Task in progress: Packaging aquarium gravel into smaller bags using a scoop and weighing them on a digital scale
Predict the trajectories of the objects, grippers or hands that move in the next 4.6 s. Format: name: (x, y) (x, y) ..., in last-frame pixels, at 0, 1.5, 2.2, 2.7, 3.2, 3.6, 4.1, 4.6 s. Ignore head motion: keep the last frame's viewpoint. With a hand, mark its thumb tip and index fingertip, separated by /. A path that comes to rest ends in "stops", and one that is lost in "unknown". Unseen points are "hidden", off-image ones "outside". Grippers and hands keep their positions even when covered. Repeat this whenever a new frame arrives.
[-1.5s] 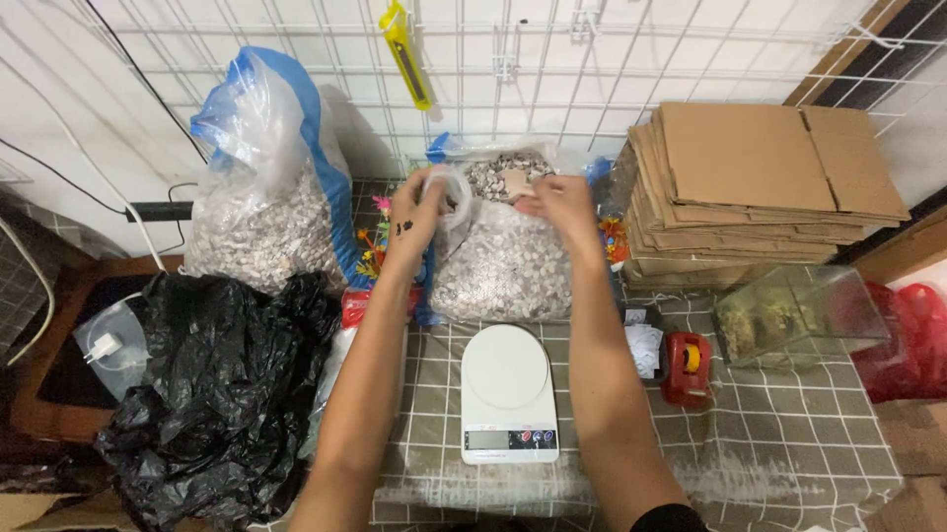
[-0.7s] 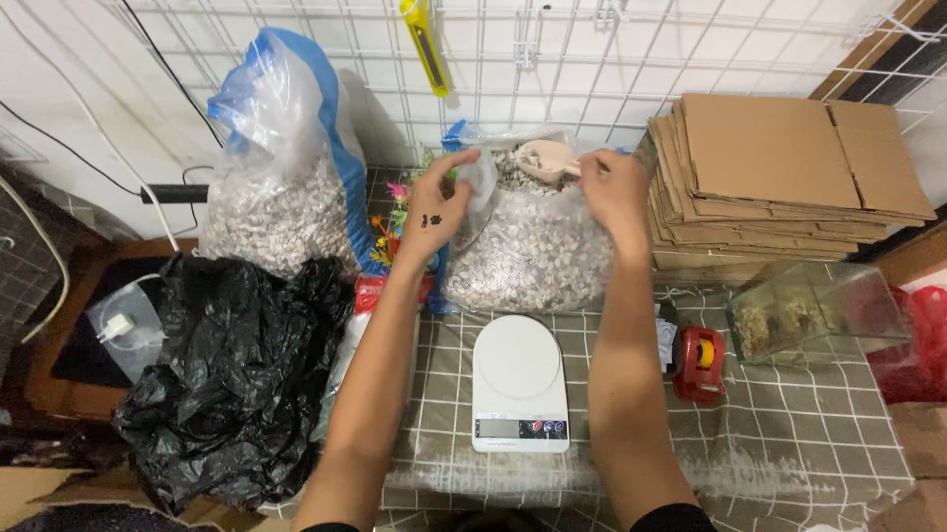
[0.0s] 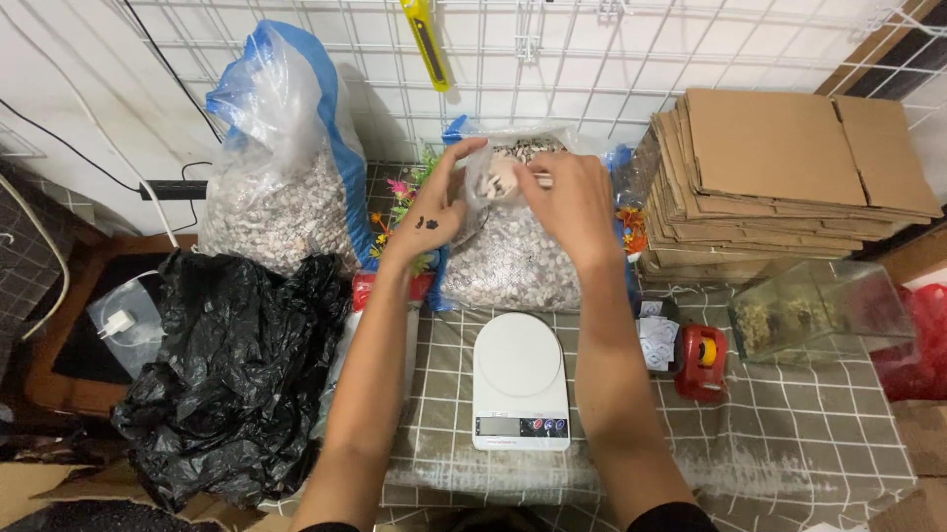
pale pink plastic scoop: (503, 179) (514, 155) (523, 160) (528, 160) (549, 150) (519, 150) (506, 149) (581, 162)
small clear plastic bag: (478, 192) (475, 175) (469, 182) (492, 173) (488, 176) stops
left hand: (460, 210)/(492, 138) (488, 182)/(478, 173) (483, 179)/(483, 172) (507, 184)/(503, 177) (499, 188)/(486, 155) (500, 186)/(482, 152) (499, 182)/(485, 173) (497, 184)/(487, 160)
right hand: (513, 174)/(518, 186) (524, 155)/(533, 155) (532, 173)/(541, 172) (533, 167)/(536, 173) (579, 148)/(576, 152) (535, 158)/(540, 147) (524, 156)/(525, 146) (599, 163)/(603, 156)

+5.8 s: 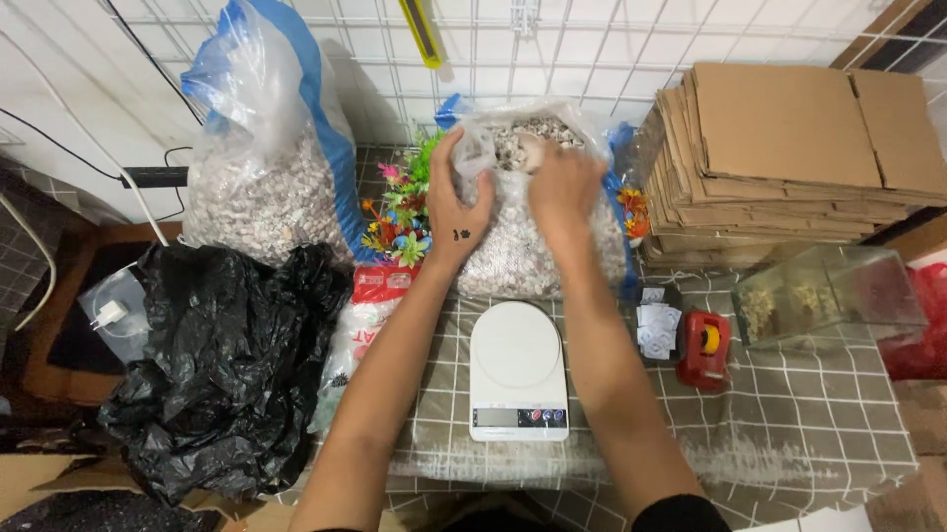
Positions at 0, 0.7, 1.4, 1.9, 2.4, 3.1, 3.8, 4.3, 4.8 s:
pale pink plastic scoop: (530, 151) (546, 139) (500, 133) (530, 141) (501, 218) (516, 158) (532, 143) (538, 132) (515, 134)
left hand: (484, 170)/(463, 128) (461, 174)/(459, 129) (474, 166)/(463, 127) (472, 163)/(459, 127) (454, 163)/(451, 143) (432, 159)/(434, 139) (447, 156)/(441, 133) (466, 159)/(460, 135) (472, 164)/(458, 135)
right hand: (545, 166)/(544, 162) (569, 132)/(579, 148) (505, 146)/(526, 140) (545, 142)/(554, 141) (522, 208)/(536, 218) (529, 161)/(541, 161) (541, 152)/(556, 147) (562, 137)/(573, 131) (521, 146)/(535, 131)

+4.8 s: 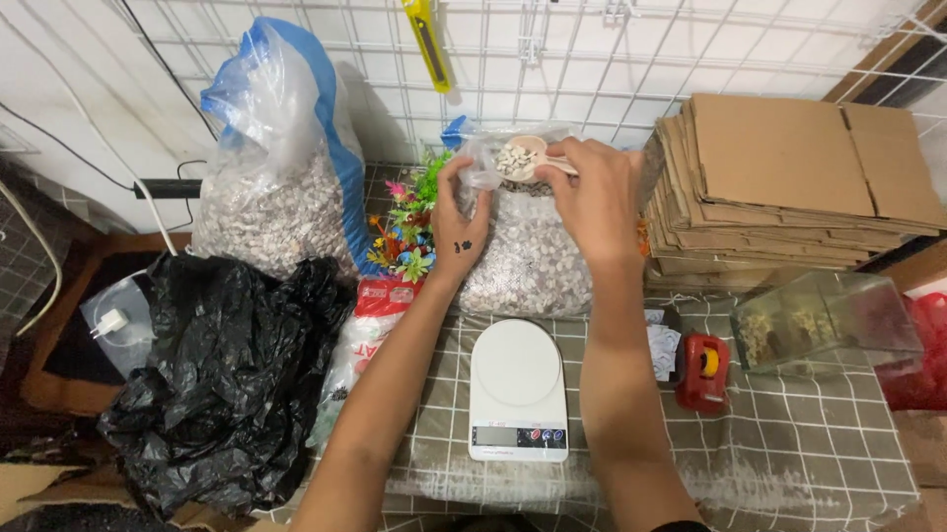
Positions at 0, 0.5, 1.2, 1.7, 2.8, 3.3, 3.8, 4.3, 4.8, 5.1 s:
pale pink plastic scoop: (525, 158) (507, 156) (528, 156) (515, 171) (518, 156) (497, 151) (533, 149) (507, 171) (542, 161) (547, 146)
left hand: (482, 186)/(470, 158) (483, 186)/(481, 176) (481, 182)/(472, 160) (468, 179)/(463, 173) (485, 190)/(492, 190) (483, 187)/(477, 168) (483, 185)/(478, 173) (472, 181)/(470, 171) (474, 188)/(481, 179) (475, 187)/(483, 174)
right hand: (531, 170)/(545, 156) (517, 166)/(527, 153) (539, 162)/(547, 149) (519, 186)/(525, 176) (532, 163)/(537, 155) (509, 169)/(507, 155) (544, 162)/(552, 147) (510, 180)/(517, 182) (560, 162)/(565, 164) (574, 152)/(575, 154)

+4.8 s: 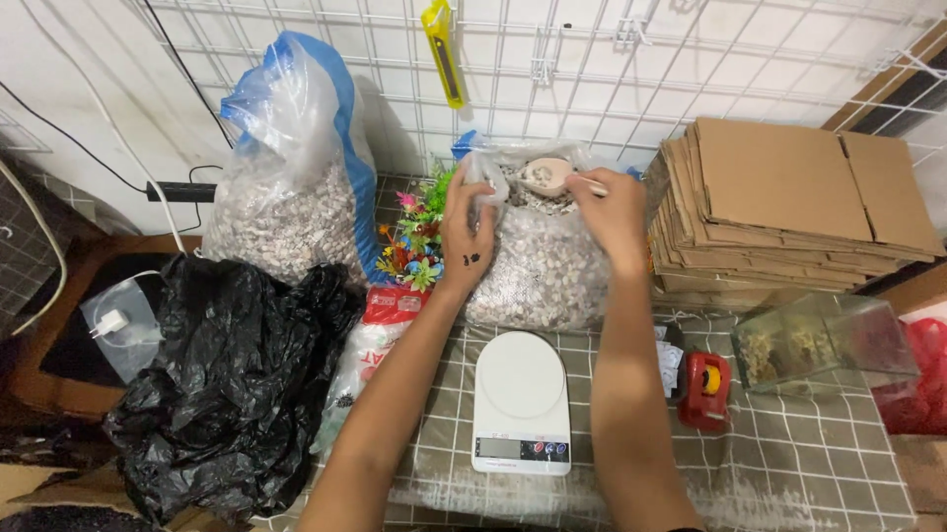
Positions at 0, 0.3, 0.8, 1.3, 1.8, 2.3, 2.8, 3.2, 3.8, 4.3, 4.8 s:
pale pink plastic scoop: (550, 176) (557, 161) (510, 165) (512, 165) (520, 148) (520, 242) (549, 196) (523, 214) (516, 203) (580, 194) (559, 192)
small clear plastic bag: (487, 189) (486, 186) (485, 189) (485, 189) (487, 188) (473, 192) (468, 198) (467, 197) (464, 200) (473, 197) (476, 188)
left hand: (485, 199)/(492, 191) (486, 199)/(494, 186) (492, 196)/(478, 166) (491, 197)/(472, 162) (490, 196)/(477, 163) (459, 195)/(456, 164) (447, 197)/(450, 165) (444, 198)/(447, 163) (433, 202)/(443, 178) (449, 198)/(456, 169) (480, 196)/(457, 157)
right hand: (568, 177)/(572, 179) (583, 168)/(584, 170) (524, 179)/(538, 167) (521, 183)/(530, 171) (535, 168)/(539, 156) (543, 237)/(557, 257) (569, 181)/(573, 200) (546, 205)/(552, 229) (542, 182)/(542, 202) (593, 193)/(601, 188) (571, 200)/(571, 198)

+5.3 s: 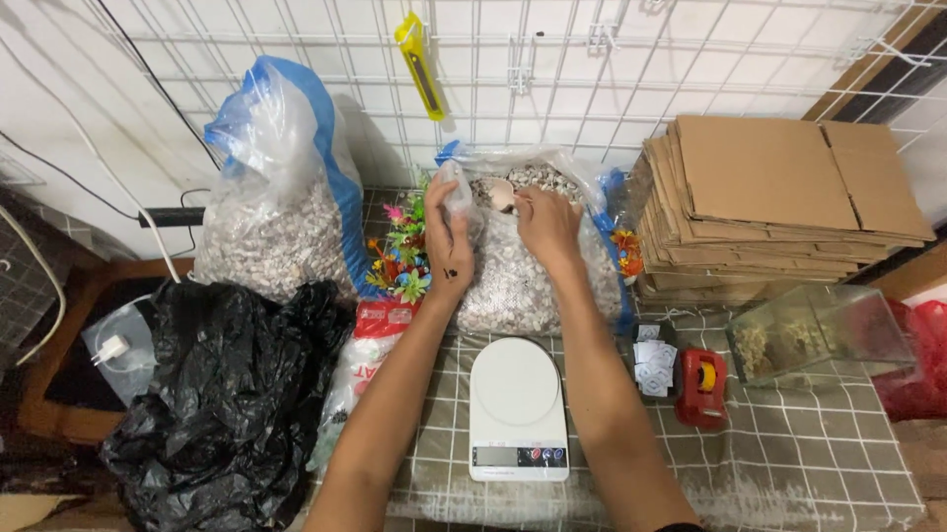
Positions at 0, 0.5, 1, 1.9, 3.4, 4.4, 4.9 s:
pale pink plastic scoop: (499, 194) (533, 180) (508, 173) (490, 176) (500, 190) (499, 171) (537, 192)
left hand: (453, 207)/(453, 181) (472, 207)/(458, 192) (481, 204)/(453, 171) (482, 206)/(455, 172) (458, 203)/(464, 204) (478, 205)/(454, 173) (454, 205)/(439, 172)
right hand: (516, 201)/(514, 200) (556, 191)/(558, 184) (533, 188)/(539, 176) (506, 193)/(504, 175) (516, 202)/(517, 196) (522, 190)/(517, 171) (559, 202)/(555, 190)

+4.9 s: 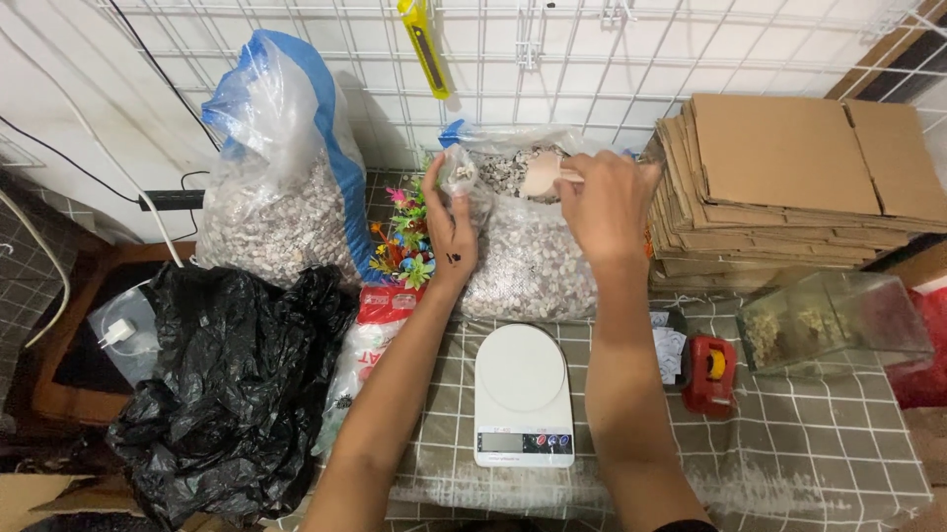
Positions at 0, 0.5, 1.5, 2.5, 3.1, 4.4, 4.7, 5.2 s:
pale pink plastic scoop: (543, 174) (517, 175) (499, 154) (554, 186) (533, 176) (506, 153) (515, 150) (549, 153)
left hand: (456, 189)/(441, 154) (452, 189)/(440, 151) (477, 191)/(449, 153) (470, 186)/(440, 151) (472, 189)/(466, 175) (478, 189)/(457, 155) (476, 190)/(466, 160) (477, 192)/(478, 182)
right hand: (566, 185)/(562, 172) (532, 184)/(535, 178) (519, 170)/(521, 156) (577, 190)/(573, 184) (557, 191)/(550, 180) (532, 168)/(534, 149) (544, 168)/(544, 145) (570, 165)/(562, 150)

